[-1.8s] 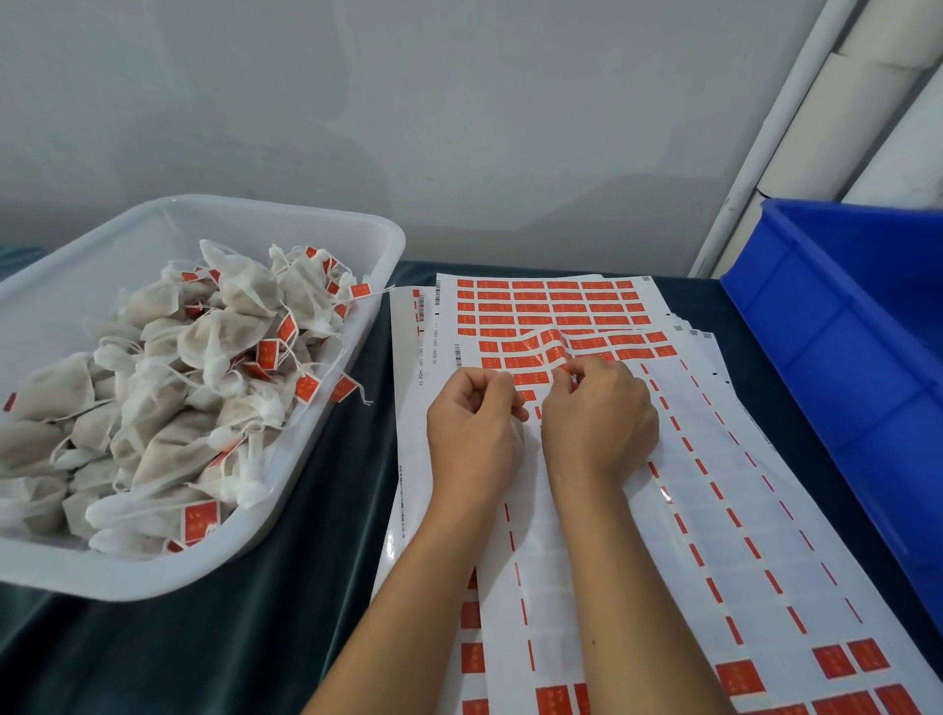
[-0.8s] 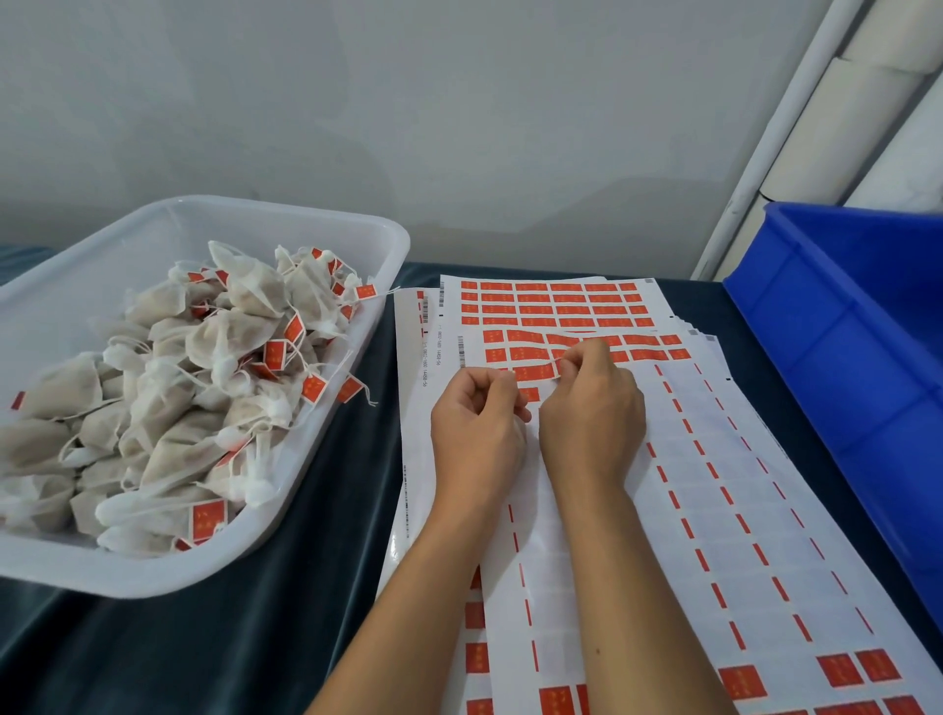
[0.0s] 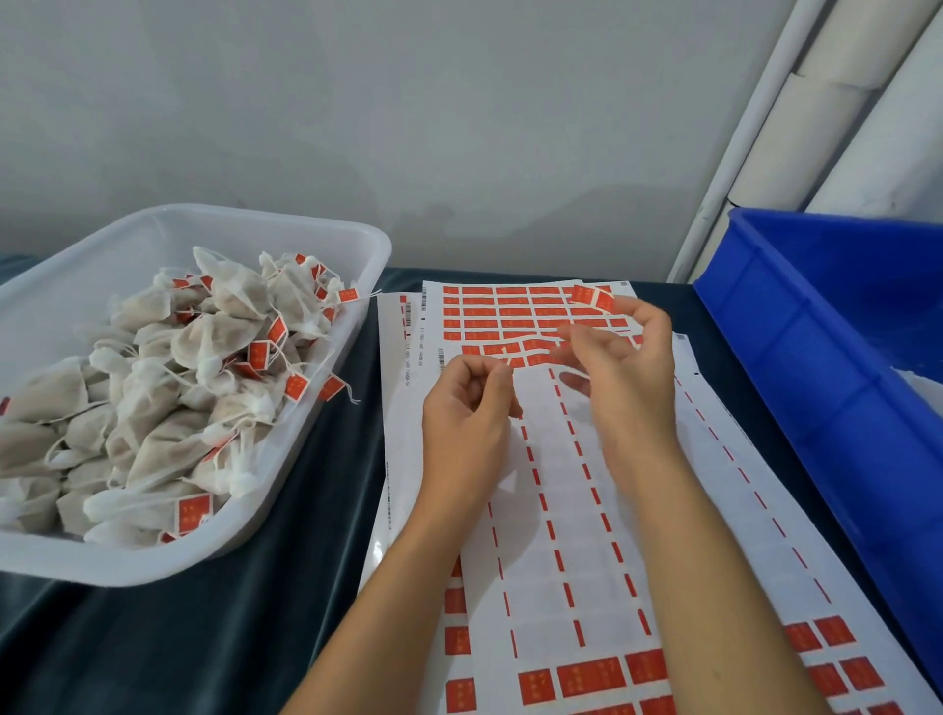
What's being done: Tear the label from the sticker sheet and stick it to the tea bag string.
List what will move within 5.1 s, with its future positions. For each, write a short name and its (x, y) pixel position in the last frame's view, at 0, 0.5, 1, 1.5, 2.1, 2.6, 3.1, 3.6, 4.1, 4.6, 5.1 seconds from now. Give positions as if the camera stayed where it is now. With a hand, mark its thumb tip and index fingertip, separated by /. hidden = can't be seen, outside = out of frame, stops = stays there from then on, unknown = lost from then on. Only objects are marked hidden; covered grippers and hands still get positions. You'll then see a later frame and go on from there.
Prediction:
red sticker label: (592, 298) (627, 353) (658, 338) (667, 350) (596, 390) (580, 390) (583, 386) (589, 385) (581, 386) (583, 391) (602, 389)
white tea bag with string: hidden (552, 489) (564, 509) (566, 495) (567, 480) (572, 482) (577, 485) (579, 485) (578, 486) (579, 487) (565, 451)
left hand: (502, 362)/(512, 373) (572, 399)/(582, 415) (598, 417)/(609, 432) (586, 403)/(597, 420) (577, 393)/(588, 389) (585, 394)/(594, 385) (583, 395)/(597, 394) (586, 396)/(600, 392) (585, 391)/(600, 400) (588, 393)/(605, 408) (609, 414)/(597, 370)
right hand: (576, 318)/(615, 294) (598, 388)/(644, 349) (625, 383)/(674, 341) (680, 367)/(680, 359) (611, 389)/(628, 363) (604, 393)/(608, 386) (607, 390)/(614, 388) (609, 388)/(617, 386) (607, 388)/(616, 382) (612, 390)/(603, 389) (627, 384)/(615, 386)

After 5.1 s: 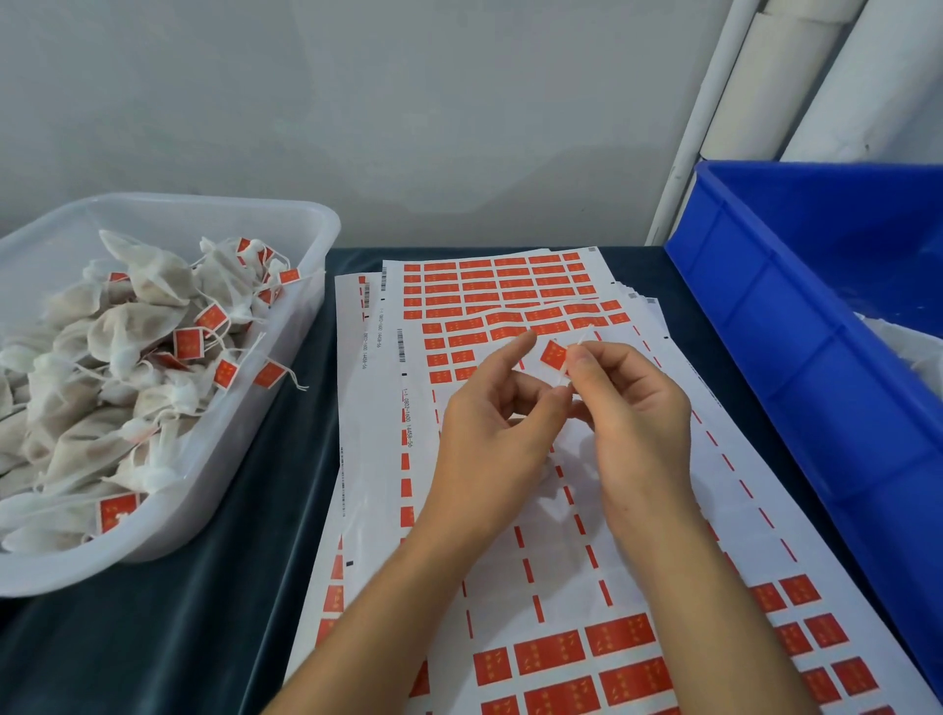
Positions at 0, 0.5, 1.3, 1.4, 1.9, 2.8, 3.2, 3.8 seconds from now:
red sticker label: (554, 355) (557, 346) (564, 384) (563, 384) (555, 390) (556, 393) (556, 392) (537, 387)
white tea bag with string: (519, 423) (523, 423) (515, 446) (515, 448) (510, 464) (507, 470) stops
left hand: (562, 382)/(548, 336) (565, 381)/(571, 362) (553, 374)/(552, 360) (551, 374)/(553, 363) (539, 375)/(560, 385) (540, 382)/(556, 388) (540, 381)/(553, 387) (526, 377)/(535, 387)
right hand: (578, 348)/(567, 351) (579, 352)/(568, 350) (571, 356)/(564, 360) (574, 354)/(565, 358) (572, 358)/(568, 359) (573, 358)/(569, 357) (572, 358)/(569, 356) (550, 379)/(556, 352)

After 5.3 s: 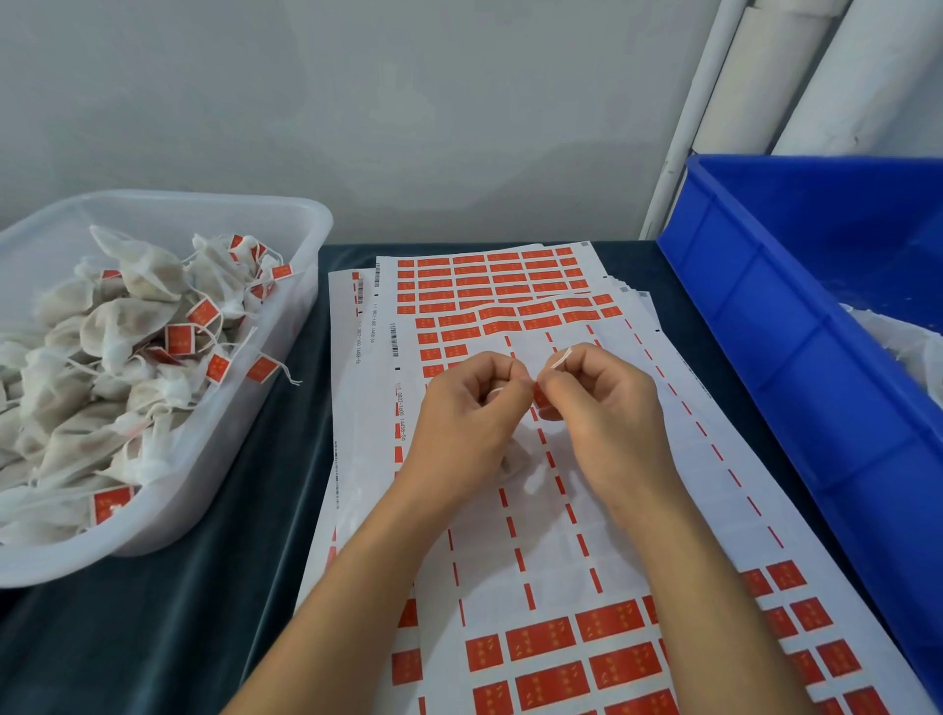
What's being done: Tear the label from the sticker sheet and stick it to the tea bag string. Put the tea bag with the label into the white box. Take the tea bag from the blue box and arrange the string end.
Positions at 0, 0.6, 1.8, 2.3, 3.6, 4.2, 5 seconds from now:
white tea bag with string: (513, 460) (516, 462) (253, 332) hidden hidden hidden hidden
white tea bag with string: hidden hidden hidden hidden hidden (909, 343) (883, 260)
left hand: (522, 376)/(540, 390) (526, 374)/(544, 387) (198, 282)/(228, 257) (118, 325)/(151, 281) (592, 492)/(588, 429) (584, 486)/(586, 432) (581, 474)/(586, 427)
right hand: (545, 374)/(535, 385) (547, 373)/(531, 388) (258, 523)/(230, 386) (182, 531)/(83, 468) (887, 290)/(860, 277) outside outside

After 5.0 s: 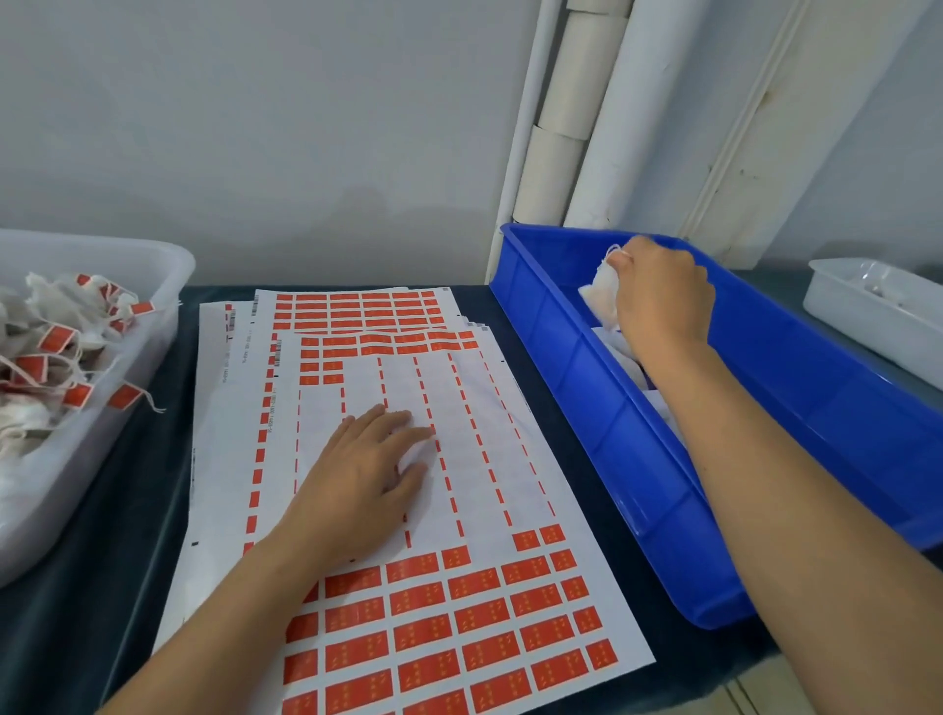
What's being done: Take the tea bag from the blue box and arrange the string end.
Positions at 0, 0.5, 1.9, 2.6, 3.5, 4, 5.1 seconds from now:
white tea bag with string: (601, 296) (415, 414) (387, 410) (370, 426) (374, 431) (377, 426) (386, 420)
left hand: (426, 459)/(431, 424) (394, 403)/(390, 378) (381, 393)/(396, 433) (383, 396)/(383, 410) (390, 397)/(397, 430) (409, 422)/(391, 397) (404, 425)/(392, 429)
right hand: (624, 253)/(637, 265) (379, 372)/(384, 385) (433, 277)/(424, 302) (428, 326)/(415, 317) (399, 377)/(386, 382) (420, 369)/(411, 377) (422, 360)/(431, 371)

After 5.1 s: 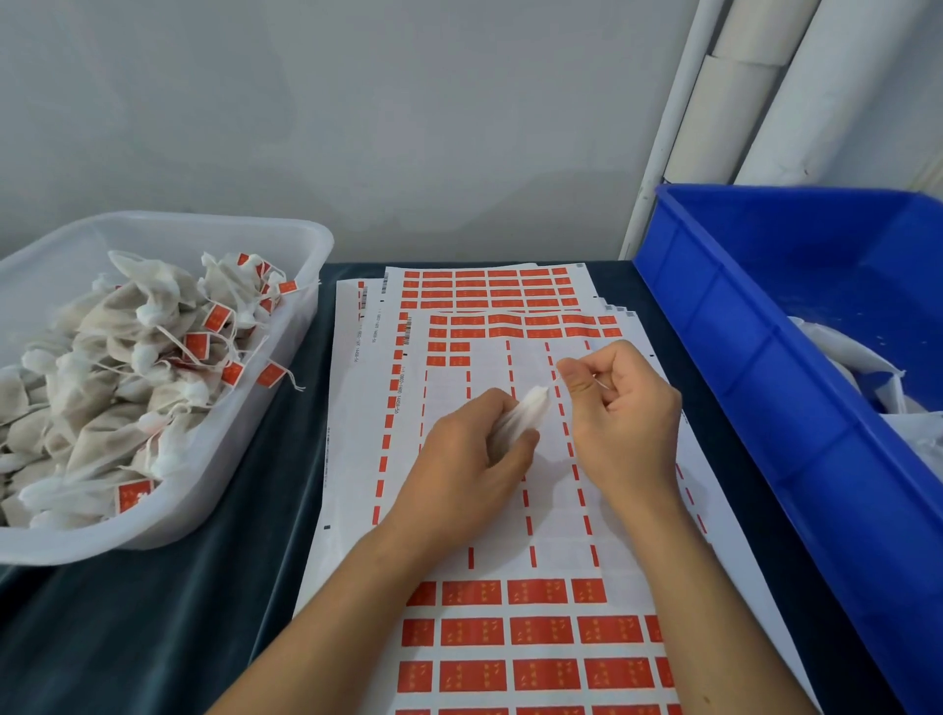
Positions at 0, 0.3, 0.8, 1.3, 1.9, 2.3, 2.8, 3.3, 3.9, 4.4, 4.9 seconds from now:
white tea bag with string: (519, 422) (525, 424) (520, 425) (527, 431) (533, 424) (493, 402) (500, 417) (498, 429) (505, 419) (481, 403) (479, 405)
left hand: (539, 428)/(525, 432) (549, 425)/(534, 445) (538, 436)/(523, 433) (520, 426)/(518, 434) (547, 417)/(551, 450) (492, 370)/(526, 368) (522, 408)/(530, 442) (523, 422)/(520, 446) (528, 409)/(533, 415) (496, 390)/(505, 402) (498, 393)/(508, 409)
right hand: (567, 355)/(575, 367) (568, 351)/(573, 364) (564, 355)/(567, 363) (566, 353)/(568, 359) (574, 346)/(577, 355) (526, 378)/(533, 382) (515, 387)/(514, 397) (510, 396)/(511, 407) (520, 388)/(514, 401) (510, 400)/(500, 409) (507, 392)/(500, 380)

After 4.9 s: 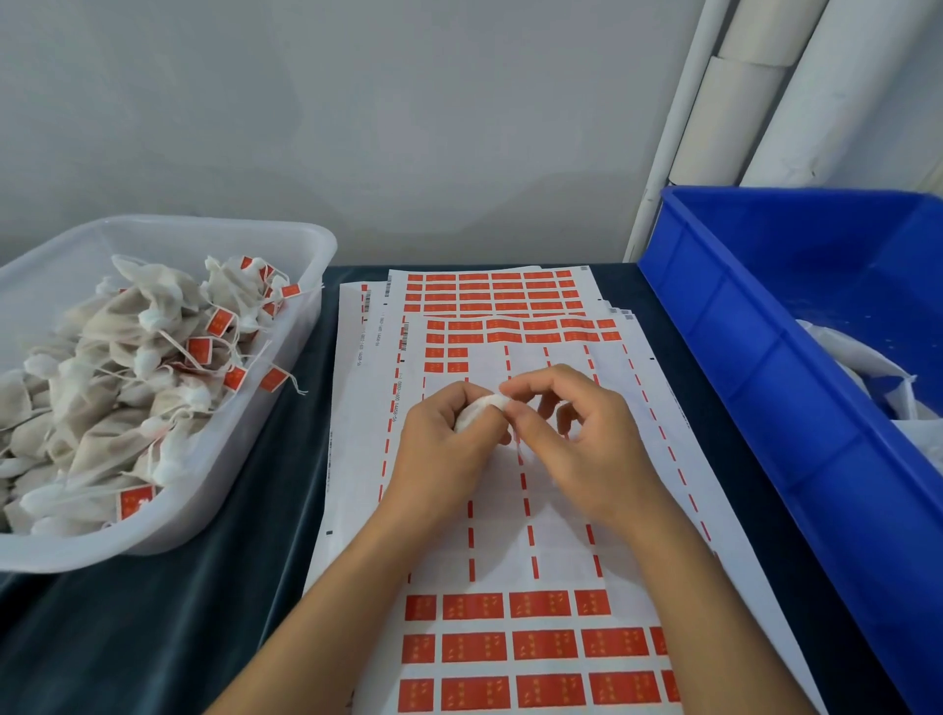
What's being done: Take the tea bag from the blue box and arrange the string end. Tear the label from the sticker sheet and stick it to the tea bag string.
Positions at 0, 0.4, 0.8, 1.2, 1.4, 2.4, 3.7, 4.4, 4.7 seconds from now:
white tea bag with string: (483, 410) (488, 409) (491, 413) (491, 410) (493, 410) hidden hidden (482, 469) (485, 467)
left hand: (502, 398)/(512, 414) (515, 394)/(528, 414) (501, 392)/(524, 427) (501, 395)/(528, 412) (496, 397)/(525, 416) (508, 397)/(519, 422) (534, 414)/(548, 441) (485, 384)/(503, 393) (480, 404)/(500, 410)
right hand: (511, 397)/(504, 385) (517, 392)/(513, 388) (519, 401)/(516, 394) (512, 416)/(512, 399) (512, 419)/(514, 398) (522, 397)/(526, 398) (559, 385)/(566, 387) (521, 411)/(534, 380) (512, 429)/(527, 387)

